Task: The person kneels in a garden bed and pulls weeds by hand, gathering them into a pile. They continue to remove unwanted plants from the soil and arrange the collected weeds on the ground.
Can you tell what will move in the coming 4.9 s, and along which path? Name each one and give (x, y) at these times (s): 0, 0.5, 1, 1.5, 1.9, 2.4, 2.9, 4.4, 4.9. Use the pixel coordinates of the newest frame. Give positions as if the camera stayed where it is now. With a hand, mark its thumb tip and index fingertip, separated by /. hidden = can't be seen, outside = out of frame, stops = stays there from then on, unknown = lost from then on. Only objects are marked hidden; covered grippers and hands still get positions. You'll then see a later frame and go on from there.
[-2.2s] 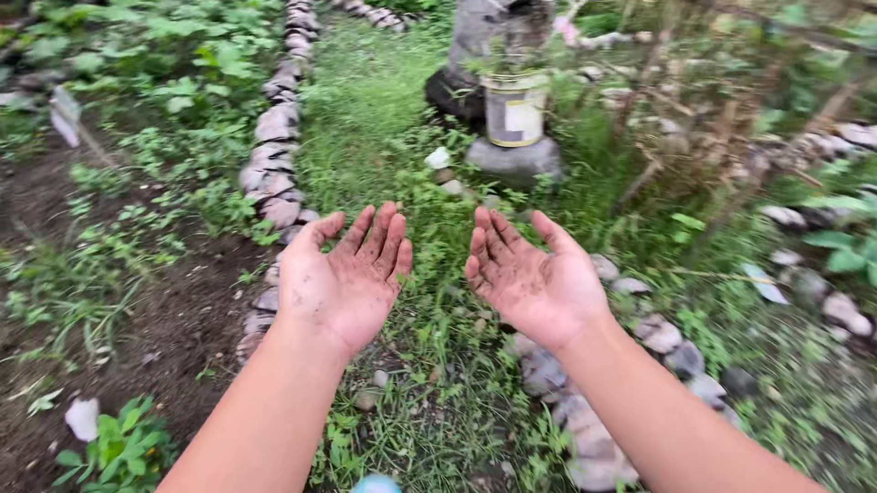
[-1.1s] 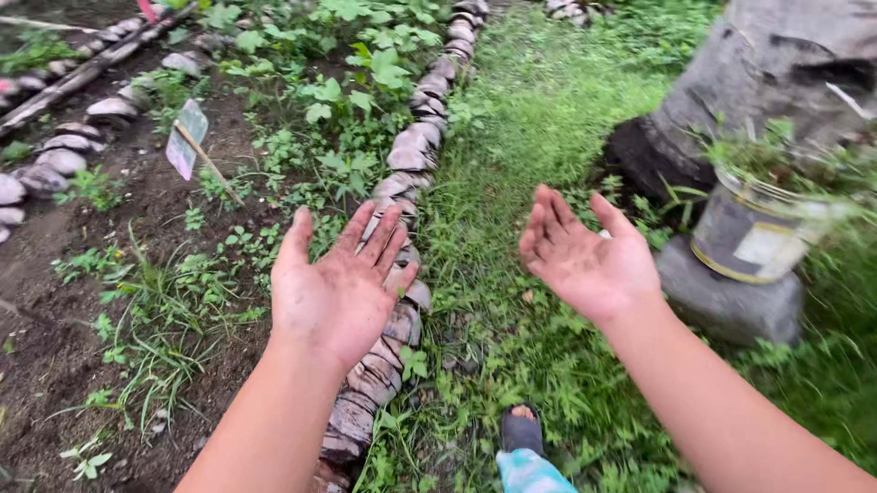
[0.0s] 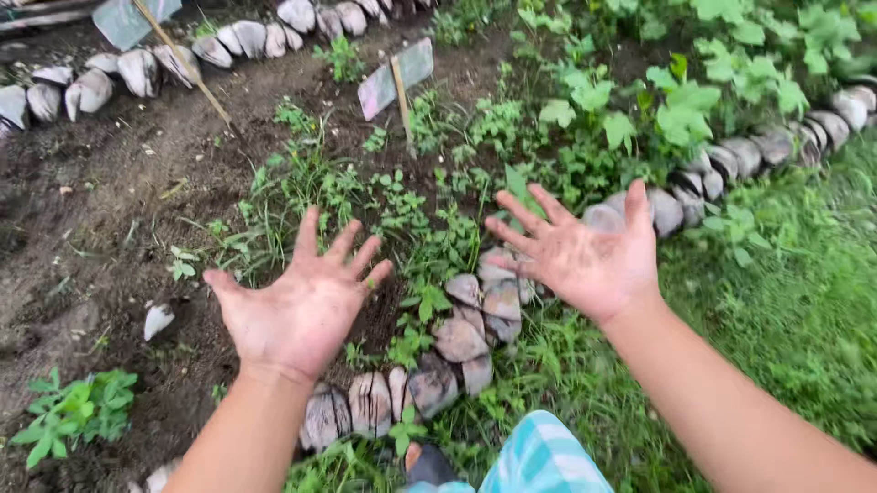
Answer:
bundle of leafy weeds and grass: (408, 345) (408, 345) (408, 345) (403, 295) (405, 298) (412, 305) (425, 287) (443, 285) (440, 286)
broad-leaved weed: (426, 299) (426, 299) (426, 299) (426, 299) (426, 299) (426, 299) (419, 272) (424, 257) (420, 256)
left hand: (195, 281)/(317, 217) (270, 260)/(322, 230) (393, 279)/(378, 293) (405, 302)/(394, 298) (408, 300)/(405, 303) (368, 303)/(368, 310) (363, 316)/(358, 316) (418, 292)/(405, 288) (406, 292)/(402, 294)
right hand: (642, 180)/(522, 186) (494, 193)/(468, 217) (434, 266)/(432, 273) (407, 281)/(408, 296) (402, 286)/(402, 294) (412, 280)/(410, 286) (409, 259)/(415, 265) (422, 264)/(425, 271) (422, 264)/(422, 270)

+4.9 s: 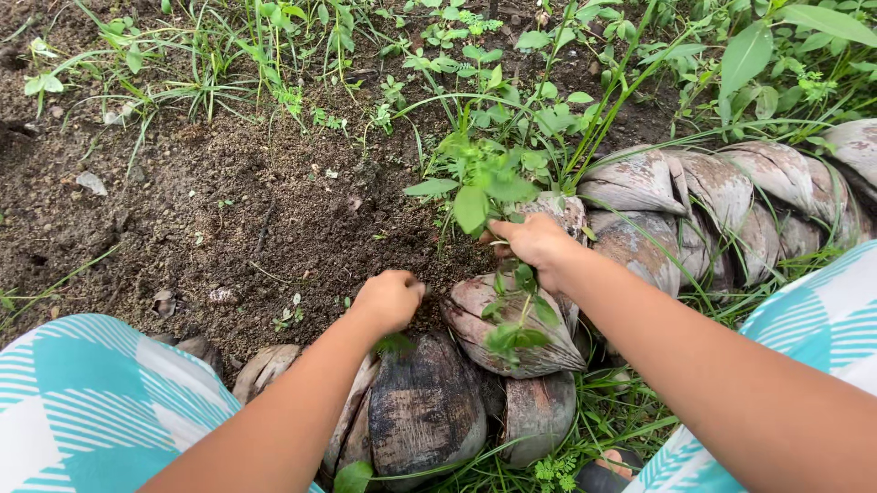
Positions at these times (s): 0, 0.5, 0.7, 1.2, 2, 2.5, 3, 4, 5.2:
bundle of leafy weeds and grass: (518, 304) (496, 276) (519, 259) (527, 251) (519, 286) (576, 245) (617, 227) (622, 226) (616, 245)
broad-leaved weed: (480, 185) (485, 180) (485, 180) (427, 147) (570, 276) hidden hidden hidden hidden
tall grass weed with roots: (585, 144) (585, 144) (585, 144) (585, 144) (585, 144) (585, 144) (624, 129) (564, 116) (522, 120)
left hand: (424, 286)/(416, 287) (458, 221)/(465, 225) (457, 238)/(423, 193) (420, 192)/(418, 208) (510, 252)/(517, 231) (547, 186)/(526, 179) (569, 186)/(545, 167) (554, 155)/(528, 153) (493, 130)/(495, 138)
right hand: (487, 225)/(482, 242) (511, 207)/(502, 220) (542, 187)/(534, 203) (562, 201)/(549, 210) (507, 197)/(491, 218) (607, 199)/(587, 207) (670, 197)/(649, 200) (668, 194)/(648, 196) (587, 215)/(622, 228)

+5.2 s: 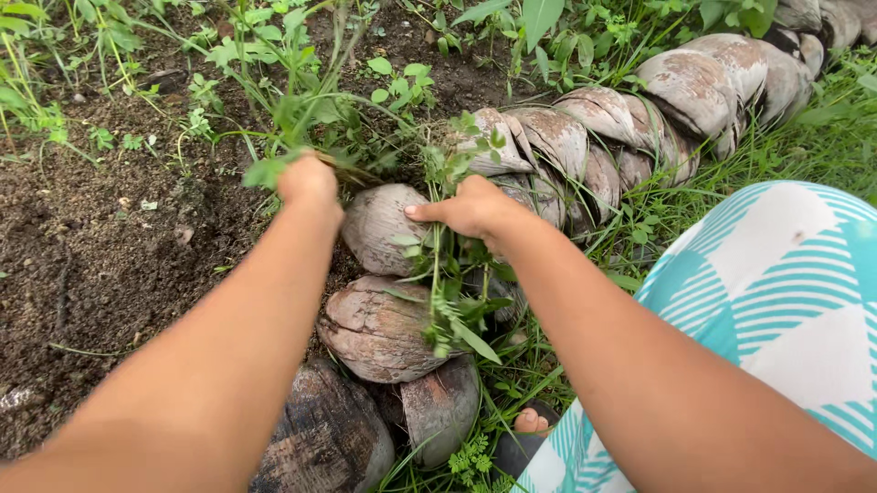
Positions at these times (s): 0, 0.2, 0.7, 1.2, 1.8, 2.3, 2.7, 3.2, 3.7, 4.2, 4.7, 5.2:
bundle of leafy weeds and grass: (449, 233) (458, 231) (458, 213) (341, 259) (425, 214) (455, 177) (448, 158) (465, 176) (452, 209) (429, 186) (441, 200) (435, 188)
tall grass weed with roots: (308, 137) (205, 113) (3, 171) (298, 199) hidden hidden hidden hidden hidden hidden hidden hidden
handful of grass and small leafy weeds: hidden hidden hidden hidden hidden hidden hidden hidden hidden hidden (259, 132) (271, 174)
left hand: (295, 153)/(305, 159) (161, 84)/(182, 96) (40, 151)/(55, 152) (329, 229)/(325, 206) (279, 322)/(260, 306) (421, 155)/(410, 146) (388, 184)/(379, 178) (346, 199)/(342, 200) (343, 194)/(335, 207) (414, 159)/(418, 171) (349, 175)/(336, 127) (327, 175)/(317, 169)
right hand: (409, 215)/(452, 213) (410, 219)/(463, 209) (429, 188)/(465, 201) (325, 171)/(307, 201) (384, 154)/(400, 181) (430, 104)/(431, 129) (479, 82)/(463, 98) (477, 109)/(463, 125) (439, 152)/(436, 175) (424, 132)/(417, 148) (432, 158)/(429, 173) (422, 165)/(434, 179)

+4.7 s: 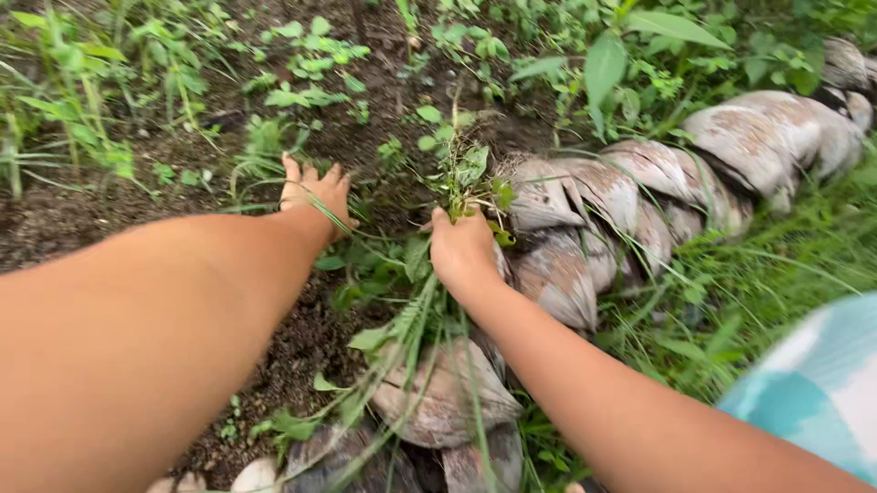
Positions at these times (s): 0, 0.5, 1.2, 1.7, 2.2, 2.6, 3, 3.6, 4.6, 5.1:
bundle of leafy weeds and grass: (445, 253) (440, 240) (430, 242) (430, 237) (429, 241) (426, 240) (419, 236) (421, 240) (421, 235) (418, 232)
handful of grass and small leafy weeds: (267, 178) (276, 219) (293, 213) (291, 231) (239, 265) (288, 239) (276, 245) (227, 289) (281, 271) (339, 240)
left hand: (354, 222)/(344, 174) (332, 221)/(323, 214) (368, 229)/(336, 197) (330, 237)/(321, 244) (250, 218)/(246, 240) (344, 235)/(325, 208) (303, 230)/(311, 225) (237, 263)/(244, 251) (284, 228)/(287, 234) (362, 204)/(363, 218)
right hand: (438, 211)/(435, 225) (428, 218)/(439, 231) (423, 227)/(441, 215) (415, 217)/(441, 218) (417, 212)/(445, 212) (412, 216)/(438, 216) (408, 213)/(434, 213) stops

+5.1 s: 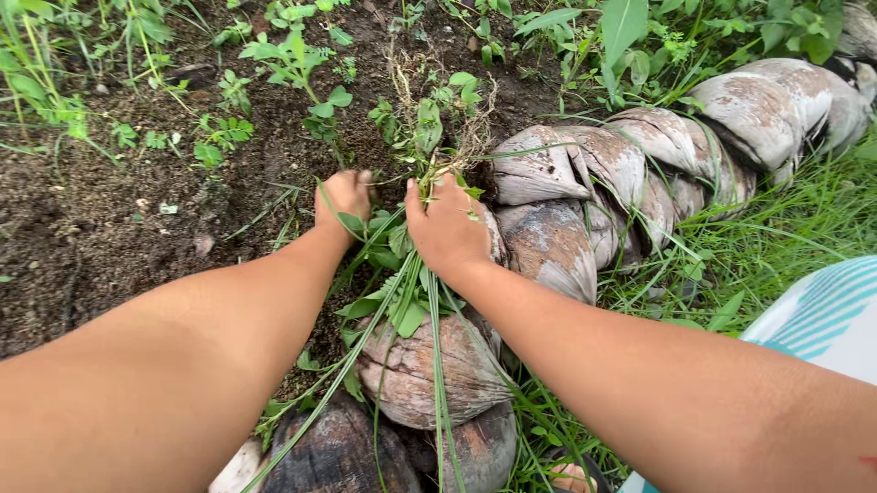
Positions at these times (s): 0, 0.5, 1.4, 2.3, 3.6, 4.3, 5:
handful of grass and small leafy weeds: (336, 212) (310, 196) (204, 166) (116, 154) (58, 147) (237, 174) (272, 176)
left hand: (364, 173)/(364, 189) (320, 145)/(323, 174) (222, 137)/(199, 135) (154, 143)/(103, 138) (95, 145)/(77, 167) (250, 189)/(230, 202) (268, 198)/(263, 203)
right hand: (411, 189)/(436, 196) (404, 192)/(432, 196) (407, 214)/(409, 187) (393, 191)/(423, 195) (398, 188)/(429, 193) (408, 207)/(419, 193) (406, 199)/(420, 192)

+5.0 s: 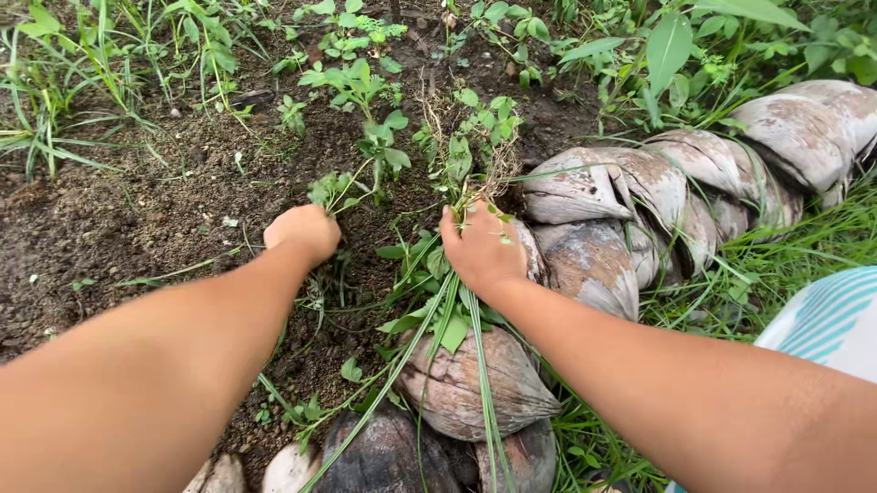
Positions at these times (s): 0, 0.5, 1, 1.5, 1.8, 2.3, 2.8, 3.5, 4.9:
bundle of leafy weeds and grass: (463, 236) (454, 232) (564, 132) (585, 182) (573, 192) (569, 189) stops
handful of grass and small leafy weeds: (329, 205) (321, 225) (334, 179) (366, 177) (374, 163) (395, 127) (389, 117) (445, 144) (389, 141)
left hand: (327, 224)/(319, 229) (335, 264)/(308, 284) (366, 203)/(353, 218) (380, 207)/(364, 206) (412, 180)/(398, 196) (441, 154)/(406, 151) (411, 121)/(409, 144) (477, 139)/(474, 174) (417, 158)/(418, 172)
right hand: (450, 223)/(461, 217) (441, 211)/(464, 221) (572, 96)/(565, 105) (581, 153)/(576, 166) (571, 151)/(574, 170) (561, 159)/(570, 179) (554, 164)/(567, 182) (558, 161)/(568, 177) (559, 162)/(572, 177)

